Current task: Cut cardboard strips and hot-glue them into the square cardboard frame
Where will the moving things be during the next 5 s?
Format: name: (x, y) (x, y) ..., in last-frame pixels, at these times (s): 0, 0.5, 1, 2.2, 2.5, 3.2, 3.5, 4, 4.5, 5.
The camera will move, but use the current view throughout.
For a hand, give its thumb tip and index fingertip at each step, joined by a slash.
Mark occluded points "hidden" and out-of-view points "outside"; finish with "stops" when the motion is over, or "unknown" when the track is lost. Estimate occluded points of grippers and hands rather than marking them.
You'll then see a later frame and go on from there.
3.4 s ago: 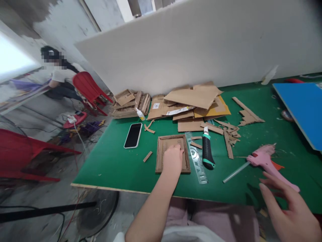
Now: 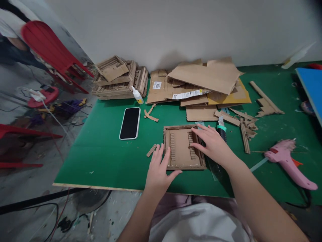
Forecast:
square cardboard frame: (184, 147) (184, 147) (184, 147) (184, 147) (184, 147) (184, 147) (182, 147) (186, 150) (180, 151) (177, 142)
right hand: (192, 144)/(191, 130) (190, 142)/(189, 132) (190, 142)/(189, 133) (190, 144)/(188, 132) (192, 153)/(188, 135) (193, 155)/(188, 134) (190, 164)/(190, 142) (213, 161)/(212, 152) (209, 150)/(200, 141) (200, 132)/(192, 129)

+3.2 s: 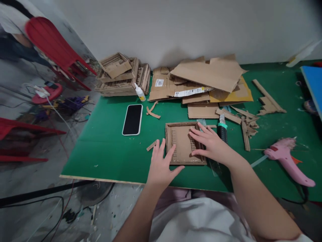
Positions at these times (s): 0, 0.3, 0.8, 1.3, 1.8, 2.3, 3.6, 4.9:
square cardboard frame: (185, 144) (183, 144) (187, 146) (181, 147) (178, 139) stops
left hand: (181, 165)/(175, 146) (182, 166)/(174, 144) (183, 171)/(178, 151) (171, 170)/(172, 156) (145, 150)/(147, 144) (166, 127)/(168, 123) (168, 128)/(174, 126) (168, 146)/(169, 145)
right hand: (194, 151)/(189, 131) (190, 160)/(191, 138) (213, 157)/(212, 148) (209, 146)/(201, 138) (200, 129)/(193, 126) (191, 128)/(188, 126) (187, 132)/(182, 128) (183, 149)/(184, 152)

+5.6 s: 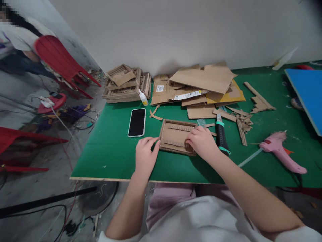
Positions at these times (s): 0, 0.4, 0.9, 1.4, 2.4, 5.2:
short cardboard strip: hidden hidden hidden (147, 147) (150, 143) (177, 139)
left hand: (160, 142)/(160, 139) (162, 141)/(158, 134) (161, 144)/(159, 137) (164, 149)/(163, 141) (156, 142)/(155, 138) (187, 159)/(188, 157)
right hand: (188, 139)/(189, 142) (195, 132)/(197, 133) (194, 127)/(194, 128) (192, 124)/(192, 125) (228, 127)/(227, 130) (225, 131)/(223, 133)

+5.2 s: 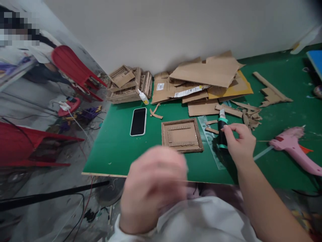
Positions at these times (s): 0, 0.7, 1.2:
left hand: (180, 158)/(182, 156) (169, 138)/(169, 132) (169, 137)/(169, 131)

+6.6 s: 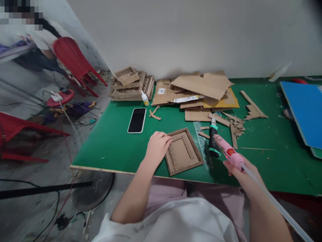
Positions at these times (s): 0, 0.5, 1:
pink hot glue gun: (229, 153) (222, 155) (225, 165)
left hand: (171, 141)/(172, 140) (178, 139)/(177, 139) (181, 147)/(183, 145)
right hand: (224, 161)/(226, 156) (214, 163)/(210, 148) (213, 170)/(205, 151)

